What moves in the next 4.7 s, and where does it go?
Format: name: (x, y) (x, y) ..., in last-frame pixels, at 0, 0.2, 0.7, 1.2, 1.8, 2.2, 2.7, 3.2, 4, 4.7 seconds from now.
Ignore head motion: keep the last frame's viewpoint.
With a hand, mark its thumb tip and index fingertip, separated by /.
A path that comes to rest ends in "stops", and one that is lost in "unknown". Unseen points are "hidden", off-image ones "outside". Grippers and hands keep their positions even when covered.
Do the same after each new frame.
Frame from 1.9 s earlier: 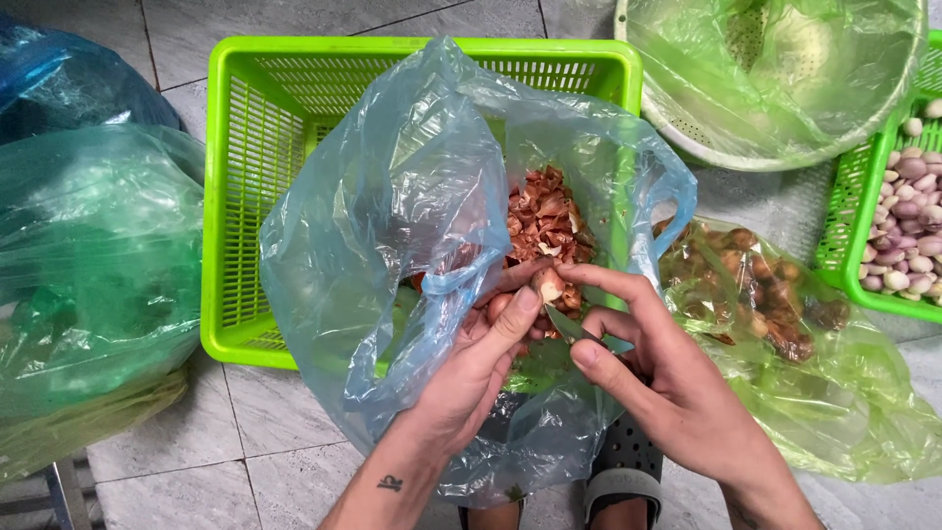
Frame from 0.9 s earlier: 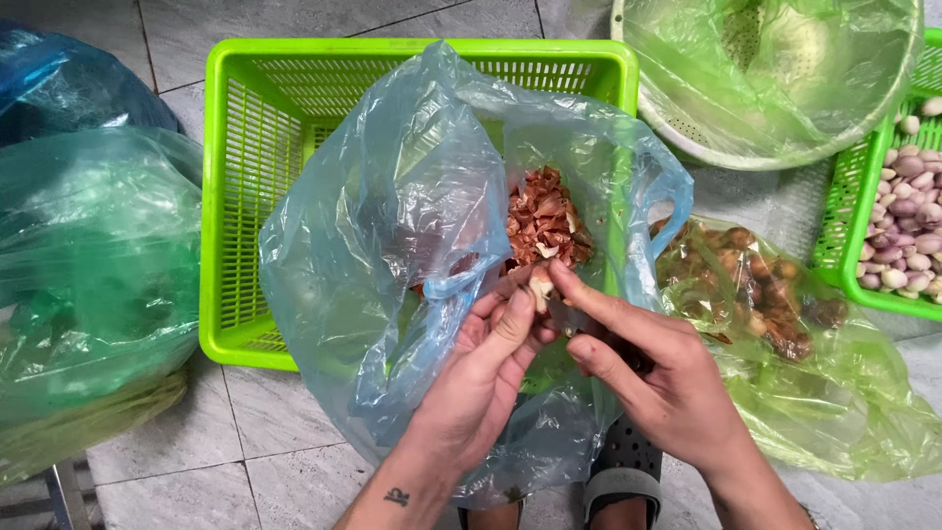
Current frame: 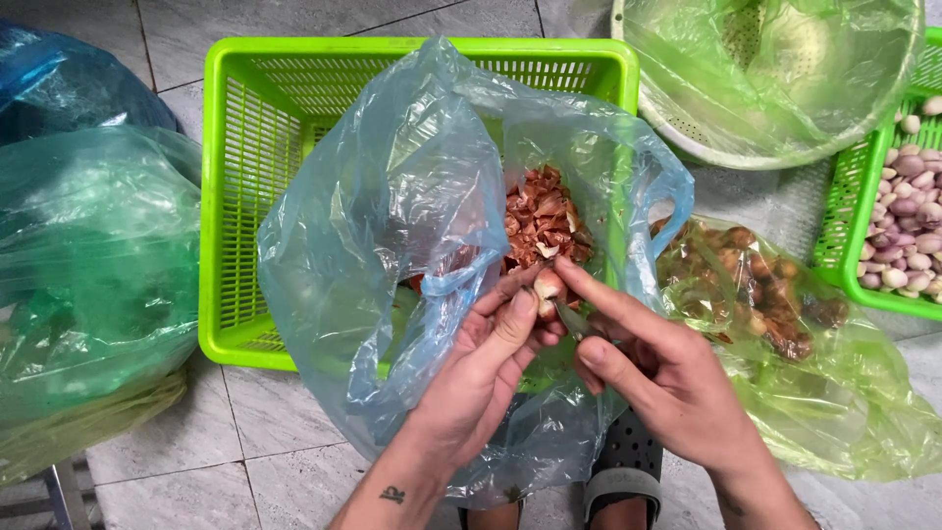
small paring knife: (577, 325) (580, 321) (598, 295) (575, 319) (582, 309) (597, 305) (583, 301) (574, 320) (588, 307) (589, 306)
round copper-brown shallot: hidden hidden (503, 312) (491, 313) (499, 316) (500, 311) (492, 309) (485, 315) (492, 314) (494, 318)
left hand: (530, 306)/(547, 272) (532, 302)/(551, 268) (542, 311)/(551, 263) (538, 312)/(536, 274) (555, 324)/(529, 272) (551, 313)/(545, 273) (534, 307)/(524, 263) (545, 320)/(530, 278) (464, 286)/(516, 258) (545, 311)/(553, 284)
right hand: (585, 349)/(564, 266) (586, 344)/(567, 269) (609, 316)/(583, 248) (578, 339)/(568, 248) (590, 327)/(559, 270) (608, 316)/(566, 275) (596, 318)/(573, 252) (587, 335)/(554, 267) (595, 321)/(581, 238) (601, 326)/(570, 264)

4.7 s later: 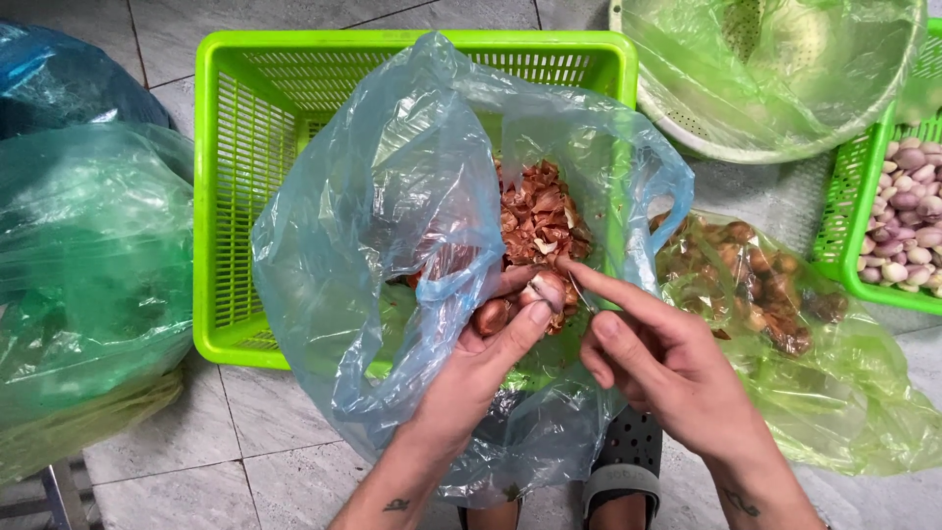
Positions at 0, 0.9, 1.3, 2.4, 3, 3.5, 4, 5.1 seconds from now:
small paring knife: (587, 303) (598, 296) (577, 315) (569, 324) (587, 309) (589, 303) (567, 323) (574, 318)
left hand: (543, 308)/(551, 281) (541, 312)/(537, 271) (539, 317)/(532, 268) (543, 322)/(519, 270) (540, 325)/(519, 265) (531, 310)/(538, 264) (533, 315)/(526, 263) (539, 317)/(536, 256)
right hand: (600, 324)/(568, 260) (608, 315)/(578, 250) (585, 336)/(561, 255) (582, 345)/(553, 261) (602, 329)/(559, 267) (605, 325)/(570, 263) (581, 346)/(556, 258) (588, 340)/(564, 252)

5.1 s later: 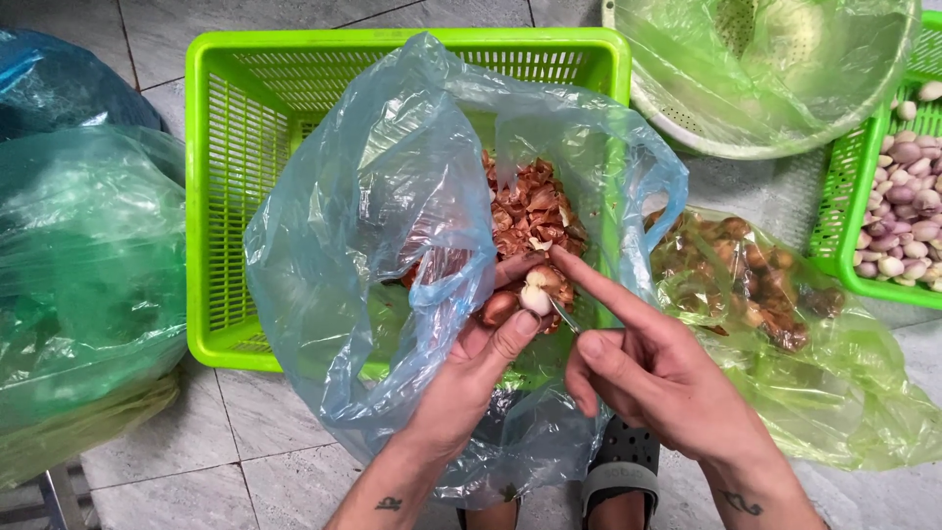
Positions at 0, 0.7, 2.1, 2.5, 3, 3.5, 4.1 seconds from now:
small paring knife: (568, 318) (569, 320) (582, 315) (571, 326) (572, 333) (579, 328) (574, 336)
left hand: (533, 317)/(530, 256) (536, 320)/(529, 262) (526, 312)/(534, 254) (521, 312)/(531, 259) (527, 315)/(542, 270) (524, 319)/(540, 277) (518, 314)/(539, 278)
right hand: (582, 340)/(558, 251) (583, 341)/(555, 262) (596, 341)/(579, 244) (584, 351)/(567, 250) (584, 355)/(561, 259) (597, 354)/(554, 276) (584, 362)/(555, 274)

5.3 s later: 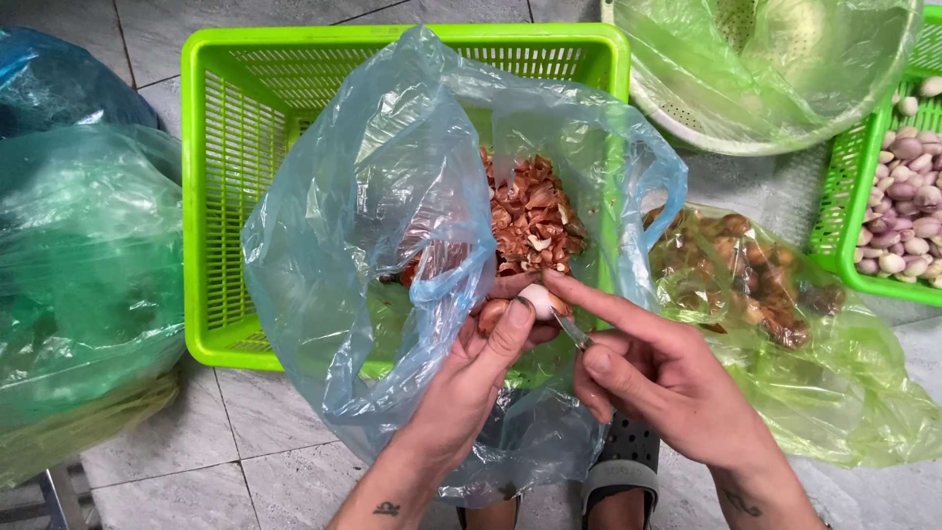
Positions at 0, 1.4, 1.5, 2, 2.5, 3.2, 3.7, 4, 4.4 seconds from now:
small paring knife: (574, 333) (626, 299) (636, 303) (648, 298) (597, 350) (659, 311) (650, 301) (619, 311) (628, 305)
pale pink shallot: (536, 302) (554, 305) (555, 306) (552, 325) (523, 276) (560, 303) (538, 299) stops
round copper-brown shallot: (493, 315) (498, 319) (501, 320) (502, 323) (514, 316) (523, 321) (498, 317) (495, 316) (491, 315)
small tan shallot clove: hidden (575, 303) (577, 304) (585, 315) (529, 351) hidden hidden hidden hidden
left hand: (523, 315)/(541, 281) (555, 323)/(549, 284) (555, 321)/(557, 289) (541, 327)/(550, 305) (507, 281)/(546, 274) (547, 321)/(557, 281) (529, 319)/(540, 275) (515, 312)/(535, 281) (521, 318)/(542, 288)
right hand: (591, 361)/(552, 274) (575, 328)/(567, 279) (576, 323)/(567, 298) (592, 322)/(575, 300) (526, 384)/(538, 329) (587, 310)/(588, 301) (585, 305)/(579, 266) (563, 326)/(560, 269) (571, 323)/(575, 245)

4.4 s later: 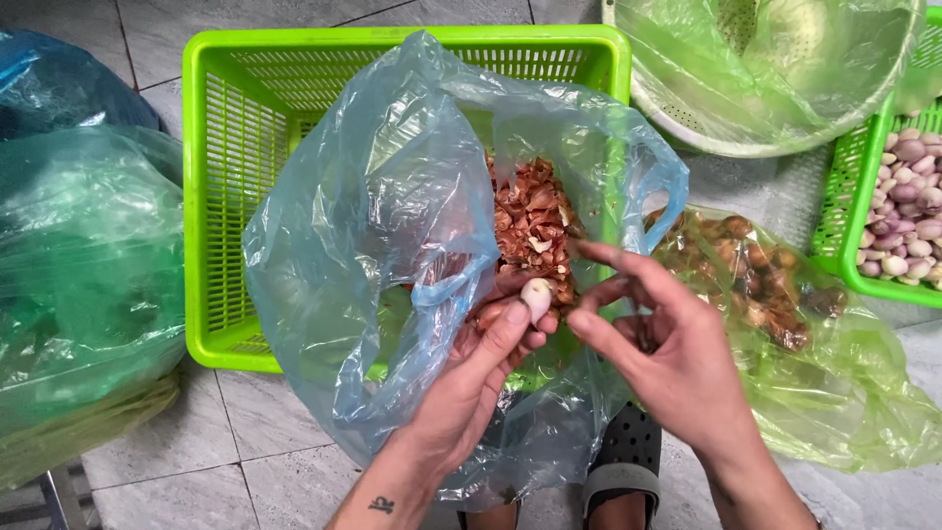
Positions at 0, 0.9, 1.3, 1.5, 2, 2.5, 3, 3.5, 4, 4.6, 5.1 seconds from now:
small paring knife: (630, 306) (573, 326) (561, 326) (565, 316) (571, 294) (552, 333) (557, 322) (563, 302) (569, 296) (569, 302) (584, 322)
pale pink shallot: (536, 299) (545, 311) (534, 310) (532, 312) (514, 296) (515, 290) (525, 298) (509, 287) (505, 284) (522, 293) (523, 296)
left hand: (522, 319)/(543, 289) (537, 341)/(527, 300) (525, 335)/(523, 294) (519, 338)/(527, 298) (506, 312)/(522, 277) (507, 310)/(528, 289) (519, 325)/(507, 285) (499, 310)/(515, 281) (499, 306)/(517, 287) (514, 304)/(535, 287) (518, 306)/(542, 290)
right hand: (573, 324)/(576, 246) (571, 344)/(558, 305) (567, 343)/(550, 307) (573, 334)/(551, 300) (580, 316)/(562, 282) (556, 352)/(539, 290) (568, 343)/(553, 302) (570, 328)/(589, 307) (576, 319)/(574, 286) (576, 323)/(574, 276) (566, 337)/(578, 271)

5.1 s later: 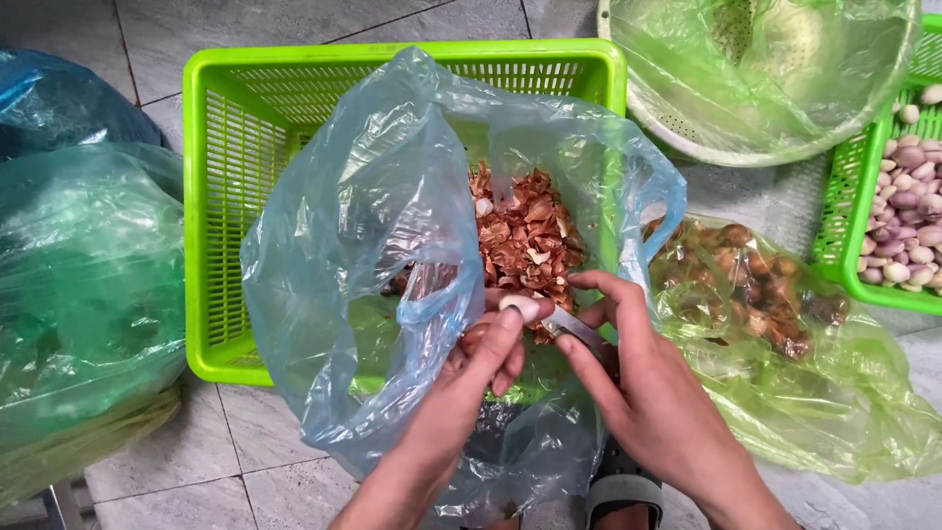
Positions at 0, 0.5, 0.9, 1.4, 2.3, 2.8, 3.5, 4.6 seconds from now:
small paring knife: (581, 333) (587, 322) (586, 330) (589, 328) (661, 330) (833, 324) (602, 326) (580, 311)
pale pink shallot: (520, 308) (506, 298) (514, 300) (490, 294) (581, 317) hidden hidden hidden
round copper-brown shallot: (477, 337) (480, 333) (483, 329) (485, 326) (522, 340) hidden hidden (479, 344)
small tan shallot clove: hidden hidden hidden (485, 351) hidden hidden (483, 338) (523, 326)
left hand: (514, 318)/(539, 301) (500, 306)/(514, 293) (499, 313)/(526, 295) (466, 318)/(510, 300) (551, 337)/(557, 301) (456, 333)/(479, 313) (510, 332)/(508, 299) (527, 347)/(518, 306)
right hand: (563, 349)/(574, 282) (574, 340)/(582, 280) (575, 347)/(562, 305) (559, 355)/(569, 290) (582, 339)/(613, 271) outside/(932, 219) (540, 352)/(552, 295) (566, 333)/(566, 279)

